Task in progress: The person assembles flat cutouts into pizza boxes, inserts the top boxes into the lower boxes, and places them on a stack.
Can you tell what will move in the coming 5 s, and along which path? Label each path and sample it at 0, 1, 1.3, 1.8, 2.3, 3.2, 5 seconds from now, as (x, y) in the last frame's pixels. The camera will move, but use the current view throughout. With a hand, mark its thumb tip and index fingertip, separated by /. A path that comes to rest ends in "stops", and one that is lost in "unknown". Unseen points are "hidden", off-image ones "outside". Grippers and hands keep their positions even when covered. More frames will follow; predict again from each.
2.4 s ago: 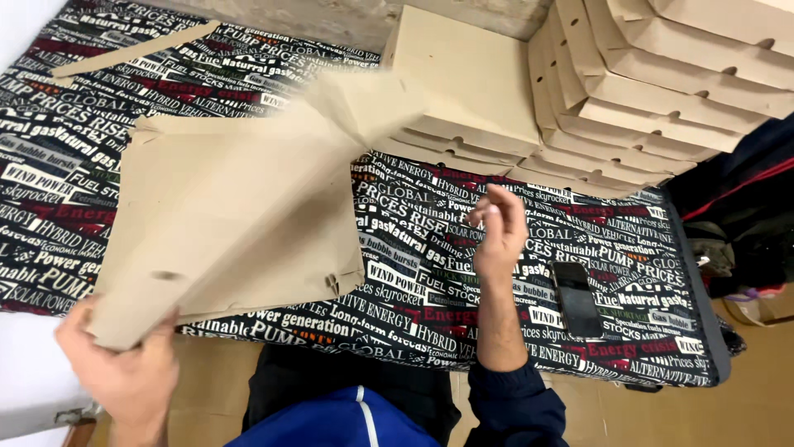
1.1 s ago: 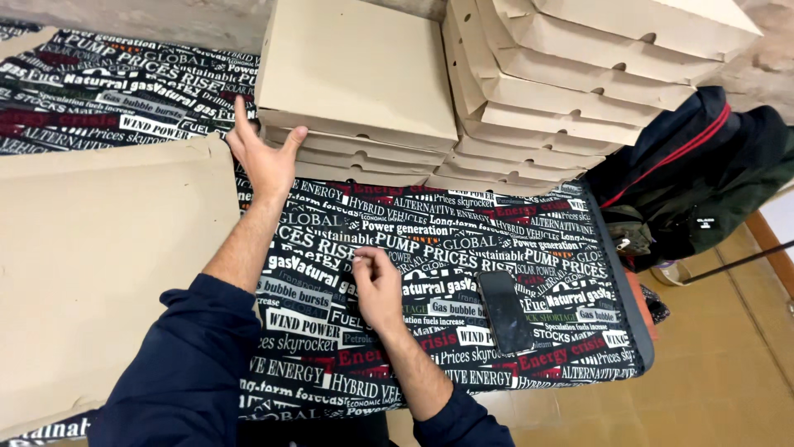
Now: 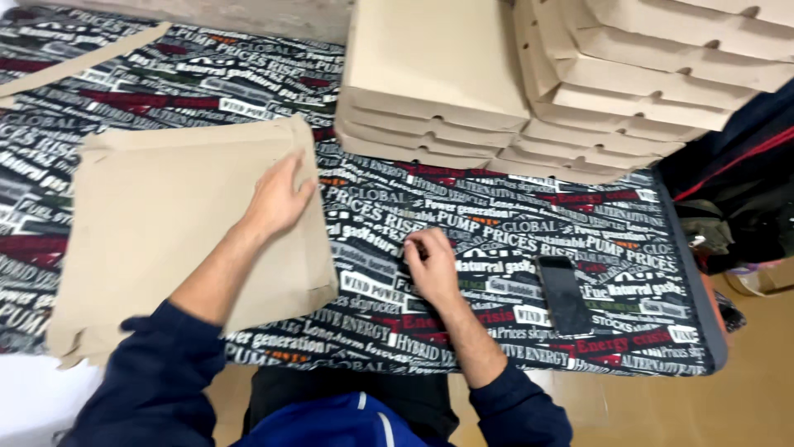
cardboard pizza box cutout (lid): (192, 230) (181, 203) (176, 201) (170, 188) (160, 150) (216, 133) (182, 228)
flat cardboard cutout: hidden hidden hidden hidden (157, 223) (174, 177) outside
left hand: (314, 178)/(305, 149) (224, 315)/(223, 280) (219, 304)/(216, 276) (196, 279)/(192, 284) (152, 259)/(148, 265) (159, 252)/(154, 243) outside
right hand: (407, 242)/(407, 238) (302, 276)/(301, 272) (299, 277)/(304, 268) (273, 266)/(277, 258) (339, 176)/(340, 174) (401, 192)/(404, 192) (263, 292)/(263, 283)

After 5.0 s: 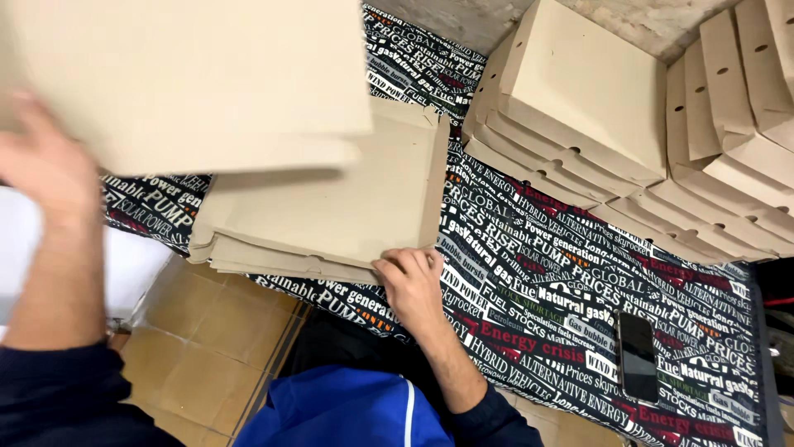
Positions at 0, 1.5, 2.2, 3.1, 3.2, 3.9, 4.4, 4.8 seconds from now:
cardboard pizza box cutout (lid): (341, 199) (324, 174) (315, 174) (357, 145) (354, 141) (355, 145) (362, 145) (366, 144)
cardboard pizza box cutout (base): hidden (303, 260) hidden (271, 165) (269, 162) (275, 172) (268, 167) (276, 164)
left hand: (53, 108)/(33, 97) (204, 253)/(198, 224) (327, 255)/(335, 261) (275, 222)/(285, 212) (275, 232)/(284, 222) (284, 247)/(286, 239) (301, 233)/(301, 230) (318, 229)/(317, 227)
right hand: (373, 272)/(376, 264) (407, 271)/(411, 262) (436, 275)/(437, 246) (367, 223)/(368, 216) (366, 221)/(365, 217) stops

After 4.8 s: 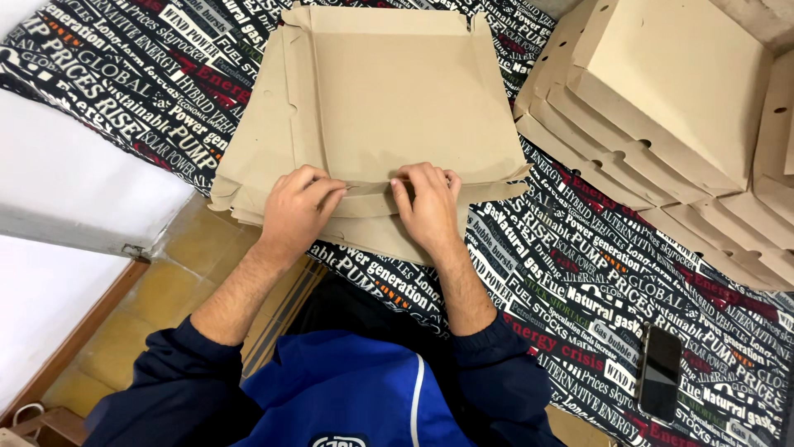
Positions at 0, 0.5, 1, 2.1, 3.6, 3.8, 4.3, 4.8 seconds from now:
cardboard pizza box cutout (lid): (407, 102) (412, 104) (411, 102) (409, 110) (340, 111) (386, 107) (405, 117) (403, 120)
cardboard pizza box cutout (base): (305, 112) (309, 117) (309, 117) (308, 116) hidden hidden (405, 201) (373, 220)
left hand: (341, 190)/(341, 187) (296, 211)/(303, 200) (312, 207)/(312, 205) (337, 209)/(322, 183) (331, 228)/(322, 207) (320, 209)/(310, 173) (312, 209)/(309, 203) (303, 212)/(306, 212)
right hand: (393, 183)/(396, 180) (378, 223)/(382, 204) (377, 197)/(386, 197) (361, 204)/(375, 205) (408, 195)/(404, 184) (392, 196)/(401, 189) (394, 190)/(400, 193) (394, 187)/(402, 192)

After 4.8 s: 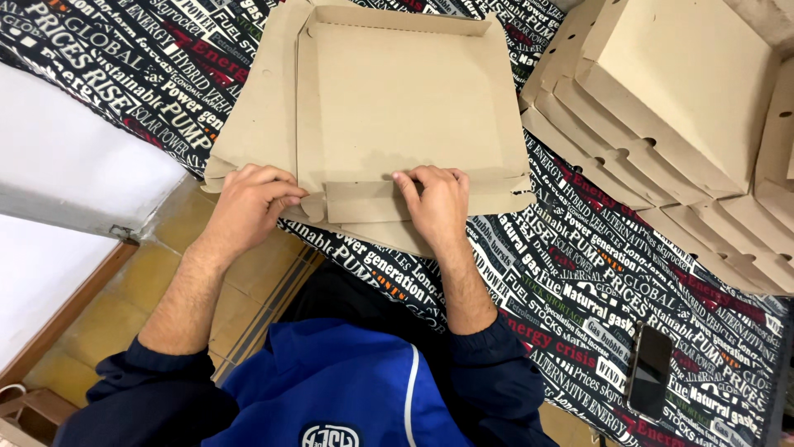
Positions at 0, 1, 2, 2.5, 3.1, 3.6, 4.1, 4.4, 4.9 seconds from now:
cardboard pizza box cutout (lid): (407, 106) (410, 103) (416, 101) (414, 101) (417, 102) (406, 107) (338, 74) (338, 92) (356, 90)
cardboard pizza box cutout (base): (372, 209) (461, 202) (467, 200) (466, 195) (464, 188) (372, 198) hidden hidden hidden
left hand: (300, 198)/(302, 197) (310, 195)/(312, 193) (302, 203)/(313, 197) (317, 198)/(314, 194) (340, 191)/(336, 194) (356, 204)/(356, 173) (296, 179)/(308, 151) (334, 226)/(334, 211) (316, 211)/(311, 199)
right hand: (395, 175)/(403, 181) (357, 184)/(367, 192) (357, 216)/(365, 206) (360, 199)/(366, 198) (359, 199)/(370, 194) (387, 199)/(388, 186) (443, 169)/(438, 150) (412, 184)/(401, 157) (386, 179)/(388, 173)

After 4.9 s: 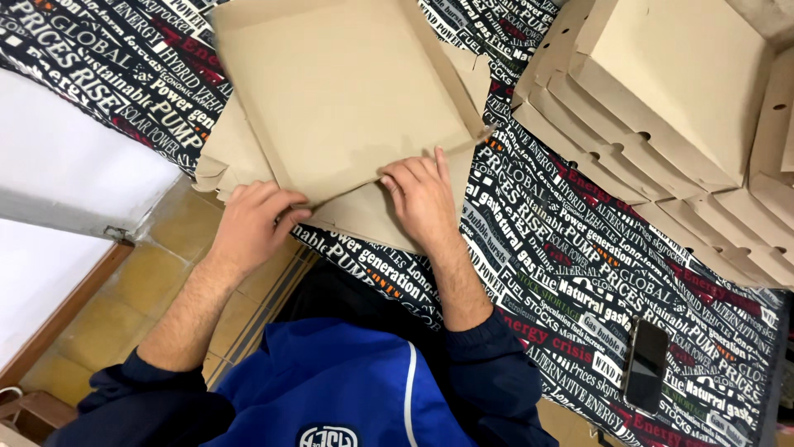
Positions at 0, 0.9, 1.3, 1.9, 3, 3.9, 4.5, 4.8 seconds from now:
cardboard pizza box cutout (lid): (347, 89) (394, 92) (396, 92) (395, 89) (400, 95) (353, 91) (400, 95) (400, 93)
cardboard pizza box cutout (base): hidden (287, 95) (292, 92) (286, 101) (299, 98) (269, 124) (303, 114) (298, 112)
left hand: (309, 212)/(304, 200) (289, 189)/(284, 160) (300, 196)/(296, 161) (277, 176)/(272, 167) (340, 182)/(339, 170) (325, 187)/(318, 169) (315, 204)/(312, 191) (323, 201)/(318, 197)
right hand: (379, 179)/(381, 173) (381, 181)/(375, 170) (381, 181)/(374, 165) (381, 181)/(374, 164) (387, 180)/(380, 171) (393, 184)/(396, 180) (371, 192)/(382, 176) (371, 192)/(376, 176)

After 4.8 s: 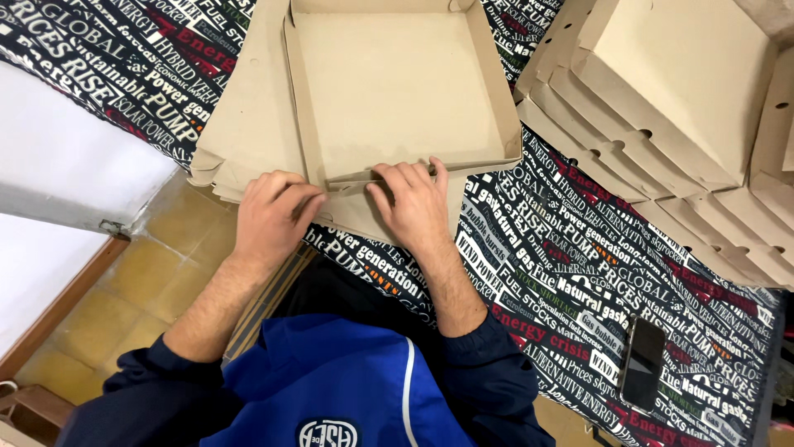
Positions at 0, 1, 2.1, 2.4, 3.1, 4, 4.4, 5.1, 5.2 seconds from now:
cardboard pizza box cutout (lid): (399, 87) (399, 91) (396, 78) (399, 75) (477, 17) (404, 84) (399, 74) stops
cardboard pizza box cutout (base): (295, 106) (301, 105) (299, 88) (303, 81) (347, 82) (397, 170) (391, 163) (393, 171) (391, 171)
left hand: (321, 196)/(315, 192) (339, 198)/(319, 178) (329, 193)/(327, 175) (332, 194)/(325, 180) (333, 199)/(311, 172) (322, 179)/(293, 151) (323, 162)/(310, 143) (349, 186)/(326, 148) (341, 181)/(318, 147)
right hand: (369, 187)/(374, 171) (370, 182)/(379, 178) (340, 174)/(327, 175) (345, 156)/(338, 156) outside (533, 149)/(533, 148) (512, 152)/(522, 139) (473, 155)/(497, 133) (446, 169)/(487, 131)

